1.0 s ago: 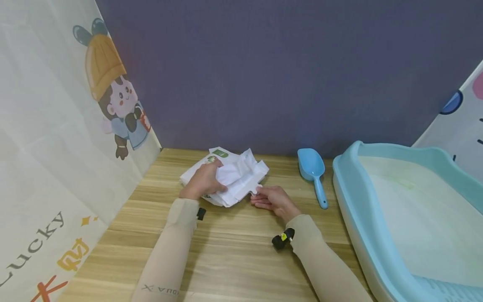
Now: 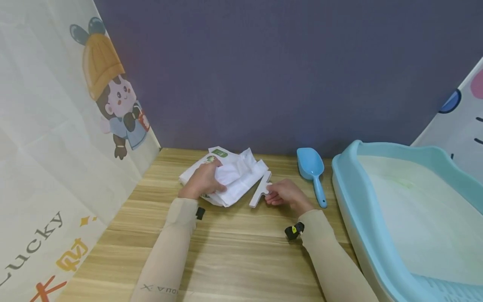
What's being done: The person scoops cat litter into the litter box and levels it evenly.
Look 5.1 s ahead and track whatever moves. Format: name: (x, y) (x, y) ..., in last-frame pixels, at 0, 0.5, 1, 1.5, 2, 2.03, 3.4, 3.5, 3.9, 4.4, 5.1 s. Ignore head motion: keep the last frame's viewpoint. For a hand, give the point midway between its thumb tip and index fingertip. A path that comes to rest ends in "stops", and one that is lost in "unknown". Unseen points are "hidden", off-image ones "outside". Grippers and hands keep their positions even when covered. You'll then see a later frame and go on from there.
metal bag clip: (261, 190) (276, 186) (289, 176) (292, 177) (297, 174) (297, 174) (292, 187) (291, 186) (294, 189) stops
left hand: (225, 178) (226, 176) (238, 168) (252, 172) (262, 181) (262, 181) (259, 189) (259, 189) (260, 192) (263, 192) (263, 197)
right hand: (269, 191) (283, 184) (294, 176) (295, 173) (300, 170) (300, 170) (291, 185) (291, 187) (301, 177) (320, 174) (312, 187)

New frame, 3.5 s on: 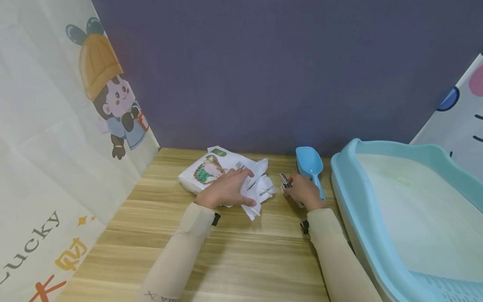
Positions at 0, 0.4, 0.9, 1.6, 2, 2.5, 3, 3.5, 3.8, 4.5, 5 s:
blue plastic scoop: (311, 167) (311, 167) (311, 167) (305, 167) (299, 168) (301, 167) (297, 162) (286, 153) (278, 153) (271, 164) (280, 175)
left hand: (256, 190) (258, 192) (261, 192) (260, 198) (258, 194) (254, 195) (248, 192) (249, 193) (249, 196) (247, 194) (245, 189)
right hand: (289, 187) (299, 177) (319, 175) (310, 188) (311, 186) (310, 178) (307, 175) (301, 164) (295, 163) (290, 169) (299, 178)

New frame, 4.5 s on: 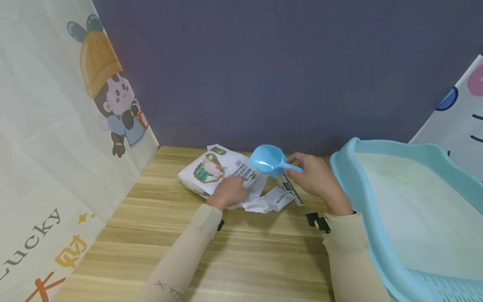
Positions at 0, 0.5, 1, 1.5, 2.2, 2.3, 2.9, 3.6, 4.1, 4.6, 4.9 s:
blue plastic scoop: (271, 162) (280, 172) (276, 184) (269, 186) (269, 184) (269, 183) (267, 176) (261, 180) (262, 185) (266, 180) (267, 179)
left hand: (247, 193) (244, 187) (245, 186) (248, 181) (248, 181) (249, 180) (249, 173) (244, 169) (247, 172) (254, 170) (253, 170)
right hand: (290, 167) (299, 176) (294, 183) (286, 182) (285, 181) (285, 180) (282, 176) (276, 180) (276, 183) (280, 177) (282, 172)

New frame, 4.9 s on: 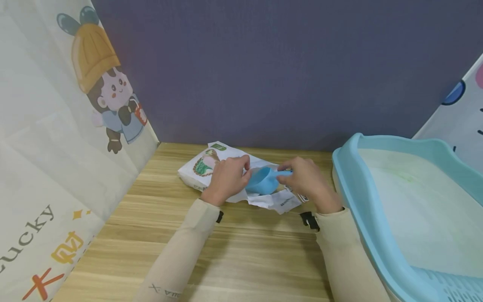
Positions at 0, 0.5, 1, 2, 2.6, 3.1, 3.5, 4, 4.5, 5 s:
white cat litter bag: (229, 173) (229, 173) (220, 179) (220, 179) (220, 179) (220, 180) (219, 179) (219, 179) (223, 176) (223, 176)
blue plastic scoop: (265, 180) (266, 183) (255, 192) (253, 189) (251, 189) (250, 187) (250, 186) (250, 185) (254, 184) (258, 183)
left hand: (251, 171) (251, 171) (242, 178) (242, 177) (241, 177) (241, 177) (240, 177) (239, 176) (241, 172) (241, 171)
right hand: (281, 174) (281, 176) (268, 185) (270, 196) (267, 194) (263, 197) (263, 200) (265, 200) (275, 197) (281, 196)

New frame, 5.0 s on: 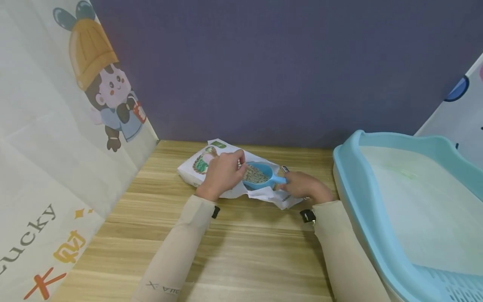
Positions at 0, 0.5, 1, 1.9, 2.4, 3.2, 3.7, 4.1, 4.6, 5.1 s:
blue plastic scoop: (262, 176) (260, 179) (260, 180) (262, 177) (261, 179) (267, 178) (274, 170) (279, 168) (287, 160) (306, 148)
right hand: (285, 188) (286, 192) (285, 197) (287, 195) (288, 194) (293, 190) (302, 183) (311, 180) (318, 177) (338, 172)

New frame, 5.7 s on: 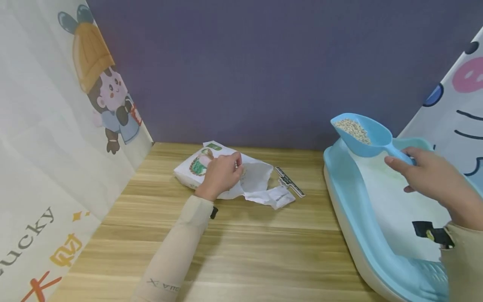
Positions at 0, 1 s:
right hand: (398, 161) (374, 162)

